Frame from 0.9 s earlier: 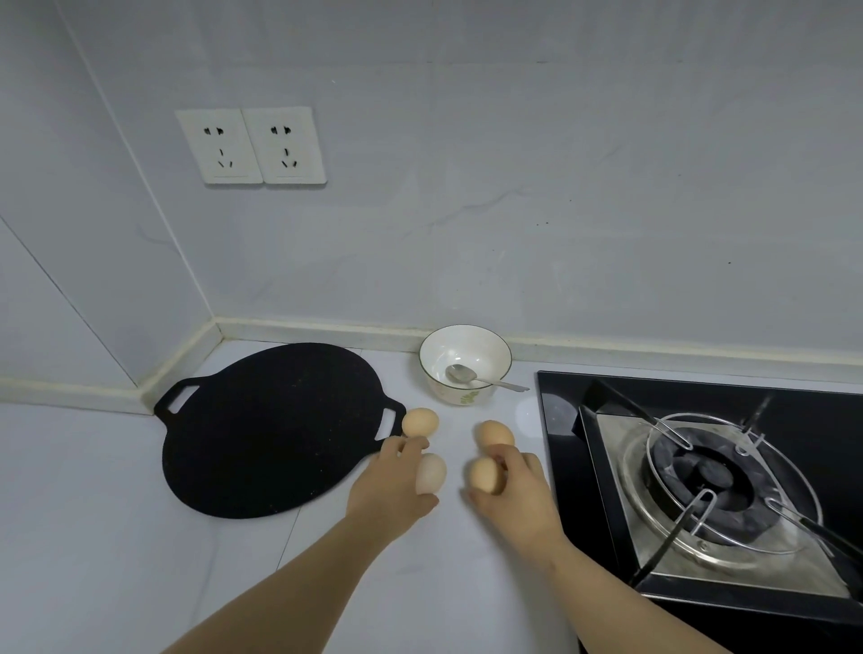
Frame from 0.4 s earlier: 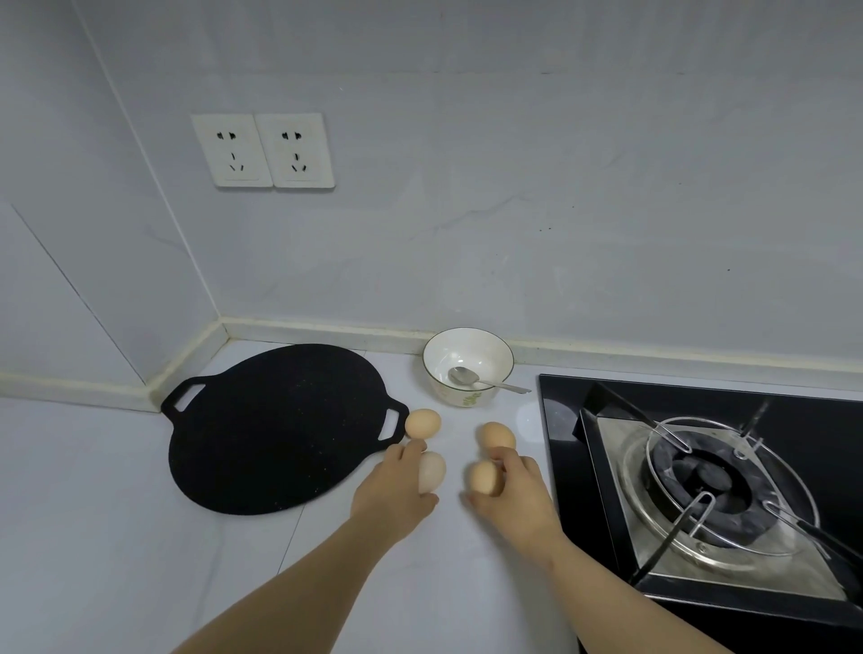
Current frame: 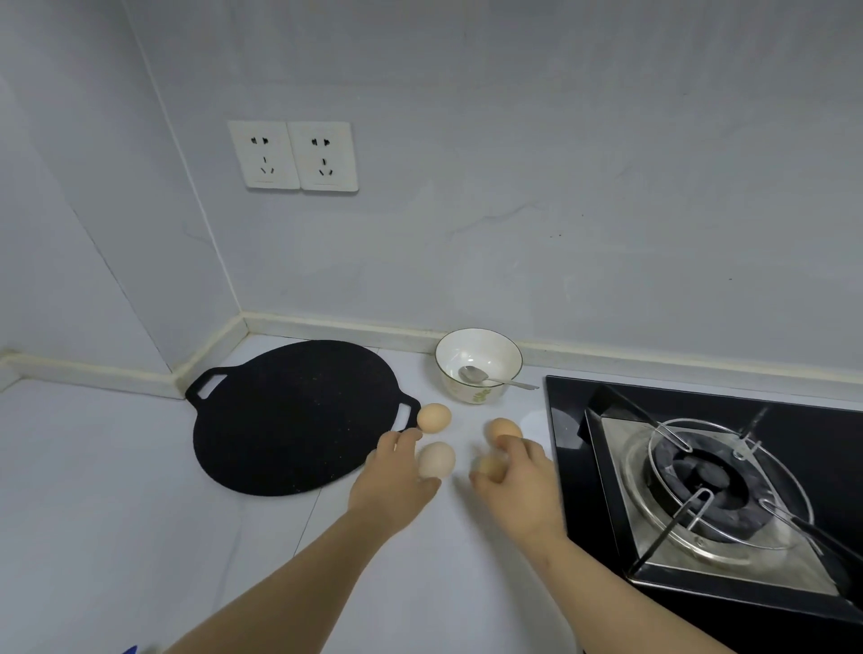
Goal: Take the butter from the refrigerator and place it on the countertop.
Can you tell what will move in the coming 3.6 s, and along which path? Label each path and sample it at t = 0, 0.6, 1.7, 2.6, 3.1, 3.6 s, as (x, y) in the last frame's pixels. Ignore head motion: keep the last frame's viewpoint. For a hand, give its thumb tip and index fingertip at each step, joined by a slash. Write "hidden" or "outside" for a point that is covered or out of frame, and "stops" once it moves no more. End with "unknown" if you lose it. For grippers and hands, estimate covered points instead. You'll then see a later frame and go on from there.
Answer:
small butter pack with blue label: hidden outside (329, 546) (413, 521) (415, 515) (412, 503)
small butter pack with blue label: hidden outside (404, 549) (480, 526) stops
left hand: (435, 470)/(418, 422) (169, 547)/(195, 518) (352, 564)/(345, 529) (419, 521)/(404, 473) (387, 614)/(421, 555) (419, 549)/(432, 492)
right hand: (475, 466)/(493, 432) (240, 577)/(245, 547) (400, 553)/(395, 545) (476, 530)/(484, 506) (490, 528)/(480, 512) (489, 559)/(469, 551)

